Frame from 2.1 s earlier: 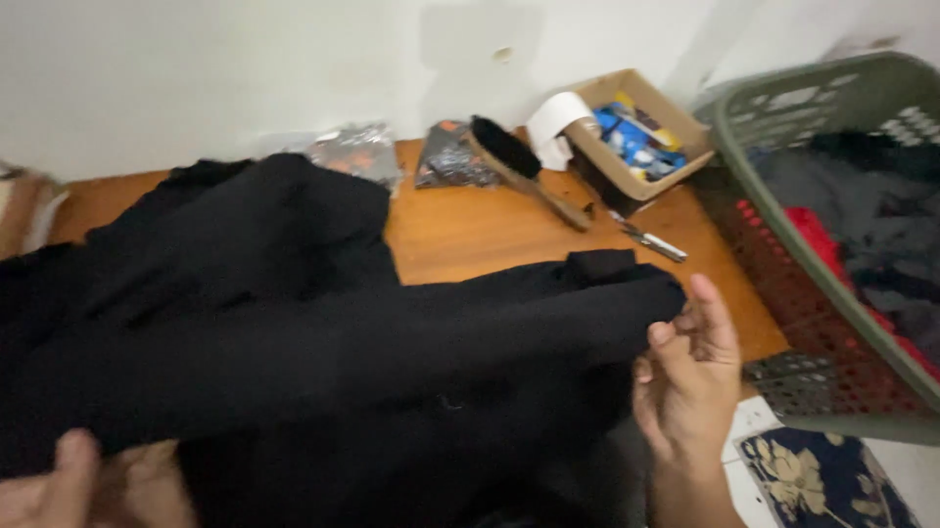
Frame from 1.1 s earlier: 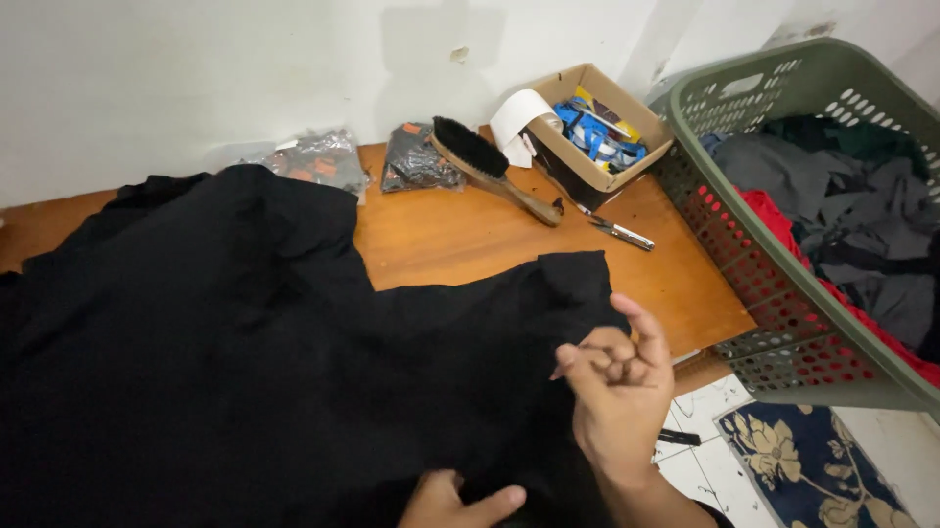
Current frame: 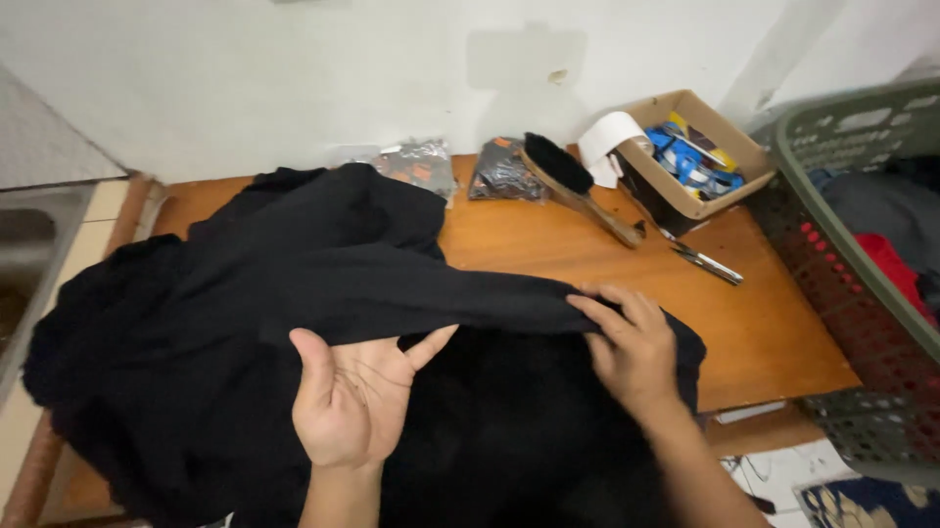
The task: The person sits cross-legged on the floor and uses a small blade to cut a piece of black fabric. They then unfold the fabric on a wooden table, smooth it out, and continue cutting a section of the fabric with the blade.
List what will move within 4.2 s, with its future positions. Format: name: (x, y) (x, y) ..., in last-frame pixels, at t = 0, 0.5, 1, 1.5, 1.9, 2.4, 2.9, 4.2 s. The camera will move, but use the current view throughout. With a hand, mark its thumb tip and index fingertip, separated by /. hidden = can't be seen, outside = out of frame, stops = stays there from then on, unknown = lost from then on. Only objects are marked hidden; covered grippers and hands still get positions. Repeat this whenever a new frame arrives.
black fabric garment: (367, 330) (351, 355) (339, 346) (343, 364) (367, 357) (360, 384) (366, 376) (488, 194)
left hand: (294, 331)/(362, 257) (267, 349)/(345, 327) (252, 341)/(308, 340) (387, 334)/(358, 326) (312, 357)/(298, 337) (493, 366)/(514, 385) (469, 334)/(469, 337) (549, 136)/(619, 169)
right hand: (587, 326)/(573, 303) (637, 303)/(632, 309) (583, 282)/(584, 308) (576, 300)/(589, 336) (560, 348)/(556, 339) (556, 336)/(544, 359) (586, 336)/(580, 358) (720, 254)/(724, 249)

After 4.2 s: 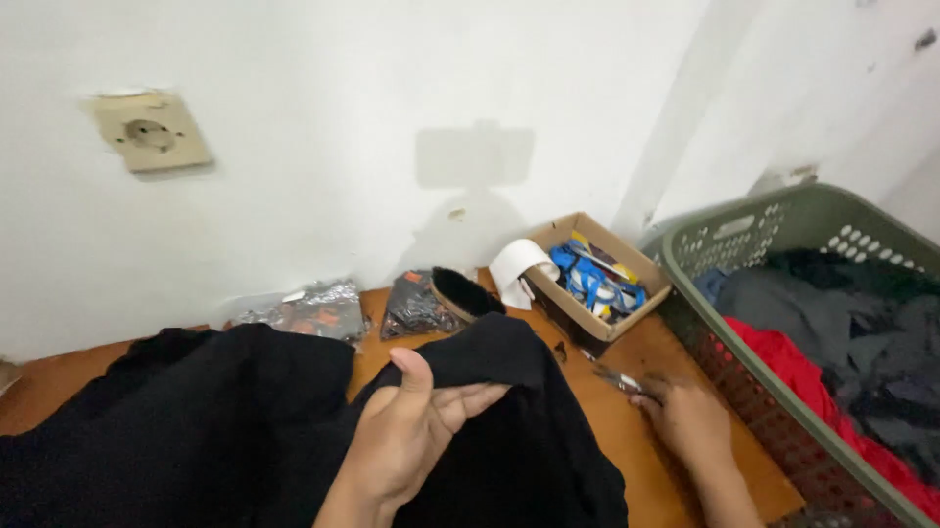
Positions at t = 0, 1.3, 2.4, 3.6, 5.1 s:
black fabric garment: (338, 425) (299, 421) (281, 446) stops
small metal thread snips: (626, 383) (483, 317) (445, 359) (438, 358) (437, 356)
left hand: (404, 349)/(494, 362) (398, 333)/(428, 369) (428, 367)/(426, 353) (429, 372)/(426, 362) (427, 370)/(424, 353)
right hand: (633, 402)/(636, 394) (455, 322)/(451, 312) (453, 361)/(469, 366) (445, 360)/(464, 369) (445, 354)/(464, 366)

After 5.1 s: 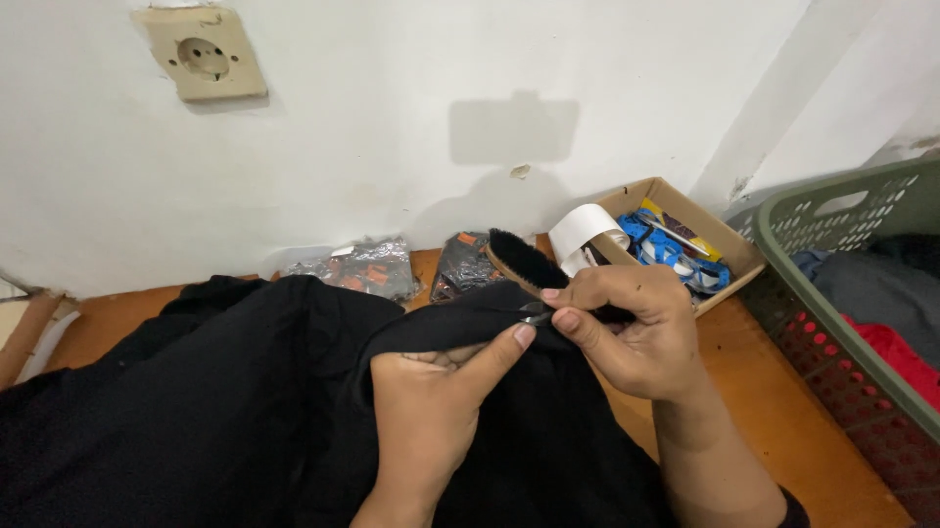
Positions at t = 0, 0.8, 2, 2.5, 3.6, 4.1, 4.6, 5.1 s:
left hand: (528, 329)/(522, 309) (519, 322)/(514, 306) (515, 321)/(509, 305) (519, 323)/(513, 305) (513, 322)/(513, 320) (514, 321)/(508, 327) (510, 318)/(506, 307) (512, 320)/(508, 312)
right hand: (553, 312)/(571, 328) (556, 315)/(578, 330) (551, 309)/(570, 325) (545, 309)/(564, 325) stops

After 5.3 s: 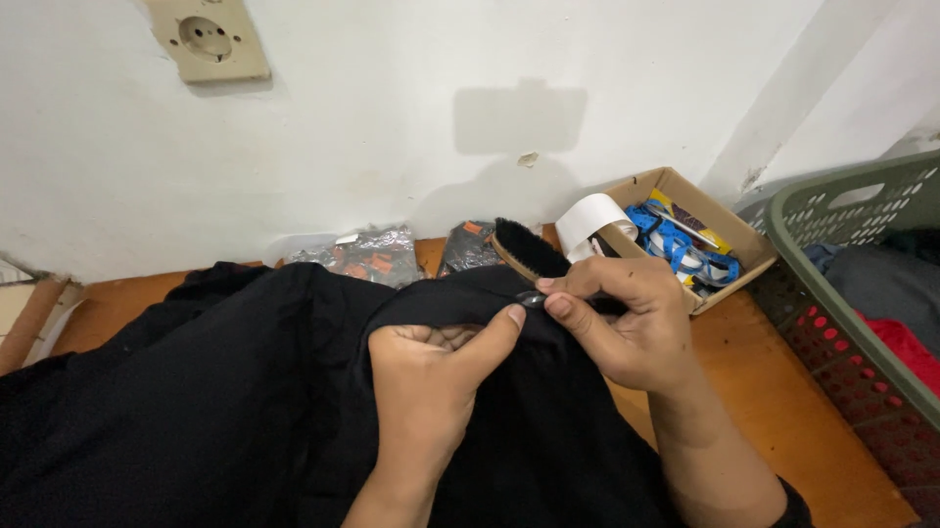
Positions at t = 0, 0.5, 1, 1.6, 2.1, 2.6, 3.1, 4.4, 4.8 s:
left hand: (519, 310)/(516, 311) (524, 314)/(524, 304) (511, 303)/(497, 327) (526, 318)/(523, 318) (528, 317)/(531, 299) (521, 302)/(521, 291) (521, 313)/(520, 305) (526, 318)/(522, 338) (526, 318)/(514, 350)

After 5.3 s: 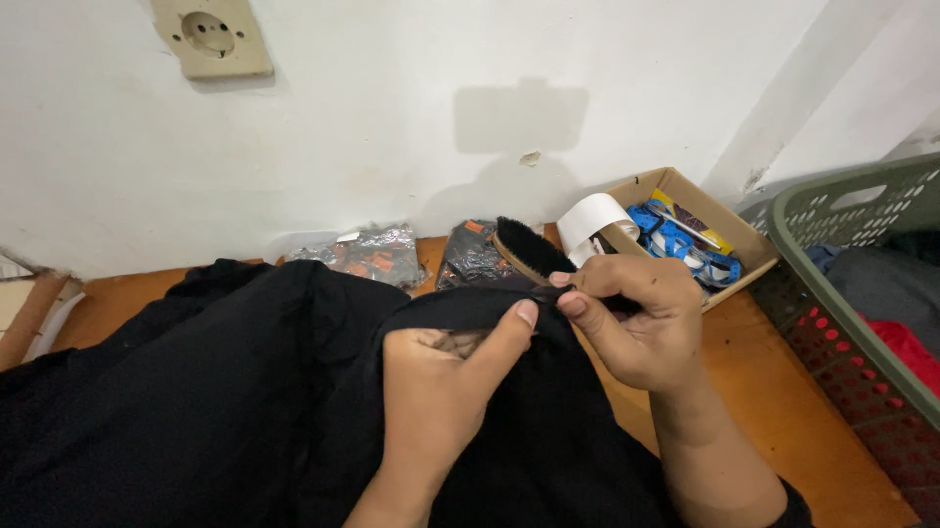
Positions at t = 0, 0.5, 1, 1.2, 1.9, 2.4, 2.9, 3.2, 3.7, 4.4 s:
small metal thread snips: (551, 293) (548, 295) (548, 296) (547, 297) (545, 302) (545, 303) (547, 306) (547, 308) (547, 313) (551, 319)
left hand: (531, 309)/(536, 305) (530, 311)/(533, 313) (533, 312)/(534, 336) (535, 316)/(527, 352) (536, 322)/(541, 342) (539, 319)/(548, 326) (541, 325)/(548, 338) (547, 322)/(550, 345) (555, 327)/(557, 344) (560, 329)/(557, 336)
right hand: (560, 292)/(580, 313) (559, 294)/(576, 309) (562, 294)/(580, 311) (558, 296)/(577, 311) (559, 299)/(578, 319) (560, 303)/(579, 317) (561, 306)/(581, 322) (562, 307)/(579, 324) (558, 312)/(586, 333) (563, 313)/(577, 329)

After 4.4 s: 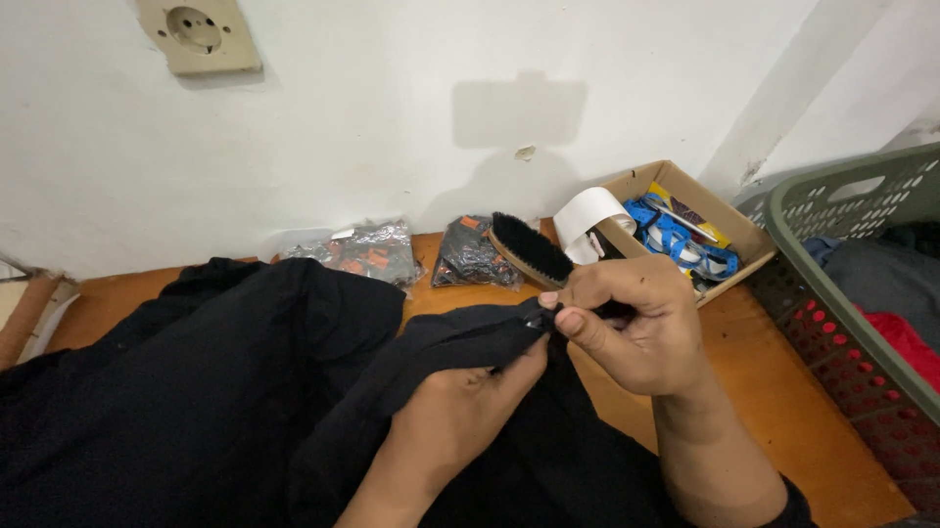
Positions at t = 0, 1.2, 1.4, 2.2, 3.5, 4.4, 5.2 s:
small metal thread snips: (543, 317) (564, 304) (558, 299) (543, 299) (540, 294) (541, 295) (617, 317)
left hand: (553, 327)/(550, 334) (561, 334)/(559, 328) (536, 318)/(526, 333) (531, 318)/(481, 398) (519, 306)/(528, 325) (524, 311)/(471, 384) (522, 306)/(509, 361)
right hand: (555, 311)/(570, 326) (571, 304)/(587, 316) (566, 299)/(582, 313) (555, 301)/(567, 313) (551, 294)/(560, 308) (553, 301)/(560, 306) (539, 332)/(556, 278)

